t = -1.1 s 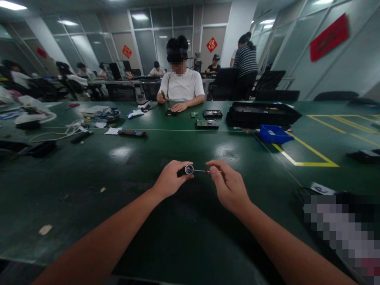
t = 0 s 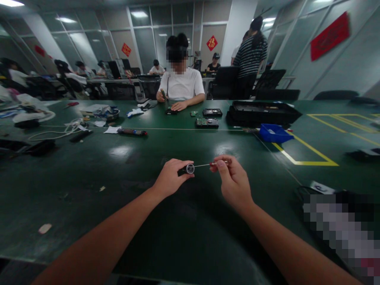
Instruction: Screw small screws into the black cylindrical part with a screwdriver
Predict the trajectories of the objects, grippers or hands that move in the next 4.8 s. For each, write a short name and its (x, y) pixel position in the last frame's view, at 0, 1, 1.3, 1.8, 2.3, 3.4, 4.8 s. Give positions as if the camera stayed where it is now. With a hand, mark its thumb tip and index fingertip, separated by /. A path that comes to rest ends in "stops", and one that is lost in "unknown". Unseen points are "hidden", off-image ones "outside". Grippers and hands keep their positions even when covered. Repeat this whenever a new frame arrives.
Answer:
small red-handled screwdriver: (212, 164) (216, 166) (222, 164) hidden hidden (207, 176) (214, 172)
right hand: (219, 161)/(215, 160) (219, 160)/(216, 163) (217, 163)/(213, 161) (198, 174)/(194, 165) (198, 174)/(196, 175) (197, 174)/(193, 176) (212, 162)/(210, 165)

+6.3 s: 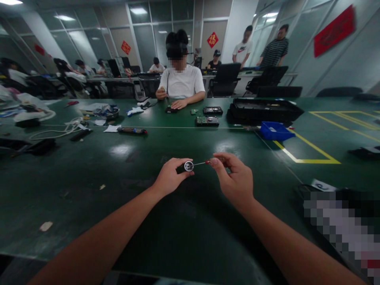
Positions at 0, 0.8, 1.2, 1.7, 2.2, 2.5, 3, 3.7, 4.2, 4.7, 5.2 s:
small red-handled screwdriver: (208, 162) (207, 168) (212, 161) (211, 163) (207, 169) (205, 173) (205, 171) (213, 164) (211, 166) (206, 169) (206, 170)
right hand: (213, 160)/(213, 156) (210, 168)/(205, 165) (220, 154)/(215, 156) (217, 159)/(213, 158) (207, 170)/(207, 168) (207, 172)/(204, 172) (207, 173)/(203, 164) (221, 156)/(216, 160) (216, 161)/(213, 161) (208, 165)/(212, 170) (208, 169)/(206, 164)

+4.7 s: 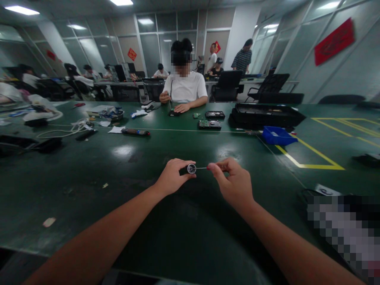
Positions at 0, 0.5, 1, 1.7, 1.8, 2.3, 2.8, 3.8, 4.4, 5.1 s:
right hand: (211, 164)/(215, 169) (211, 168)/(209, 163) (216, 164)/(213, 161) (220, 160)/(216, 161) (219, 161)/(215, 161) (209, 166)/(214, 171) (213, 166)/(212, 161) (212, 164)/(213, 166) (210, 168)/(208, 170) (210, 168)/(209, 167)

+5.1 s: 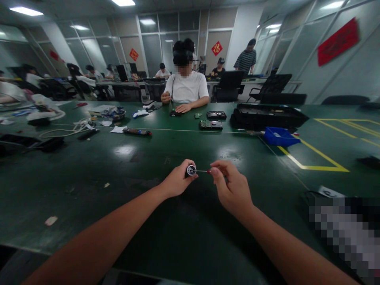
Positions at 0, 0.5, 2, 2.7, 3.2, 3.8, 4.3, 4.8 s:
small red-handled screwdriver: (210, 172) (209, 173) (217, 164) (211, 166) (211, 170) (219, 163) (212, 166) (213, 166)
right hand: (212, 169)/(211, 167) (213, 172)/(208, 167) (226, 156)/(220, 159) (217, 163)/(214, 161) (215, 168)/(210, 169) (228, 155)/(223, 158) (216, 162)/(214, 163) (218, 161)/(214, 164)

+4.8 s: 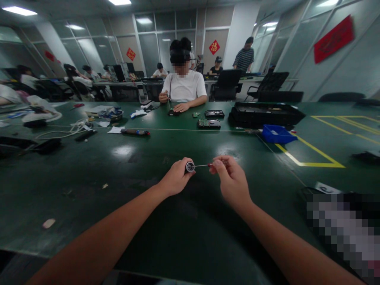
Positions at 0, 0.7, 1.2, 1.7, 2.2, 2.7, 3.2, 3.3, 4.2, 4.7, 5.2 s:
small red-handled screwdriver: (211, 165) (212, 163) (208, 167) (218, 161) (210, 165) (211, 164) (211, 164) (212, 164) (211, 166) (213, 163) (217, 160)
right hand: (216, 160)/(212, 162) (218, 157)/(214, 158) (211, 167)/(208, 164) (226, 152)/(221, 157) (214, 161)/(212, 161) (214, 159)/(212, 162) (215, 158)/(213, 161) (215, 159)/(213, 162) (217, 161)/(212, 162) (220, 157)/(216, 161) (226, 154)/(221, 157)

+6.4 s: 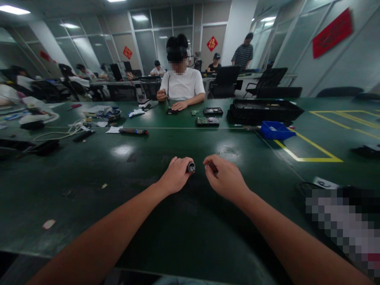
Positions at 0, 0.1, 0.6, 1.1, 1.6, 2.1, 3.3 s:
black cylindrical part with silver rim: (190, 168) (190, 168) (189, 167) (190, 169) (183, 160) (180, 159) (187, 165)
small red-handled screwdriver: (212, 165) (214, 164) (214, 161) (210, 163) (221, 164) hidden hidden
small round metal insert: (192, 168) (192, 168) (191, 167) (193, 169) (195, 181) (194, 182) (196, 166)
left hand: (192, 171)/(193, 167) (191, 170)/(193, 167) (190, 170)/(192, 166) (191, 171)/(194, 167) (188, 164)/(187, 159) (187, 161)/(185, 156) (192, 169)/(191, 164)
right hand: (208, 166)/(205, 164) (209, 164)/(206, 161) (218, 153)/(214, 155) (212, 158)/(209, 160) (215, 156)/(214, 159) (196, 181)/(196, 181) (198, 169)/(198, 171)

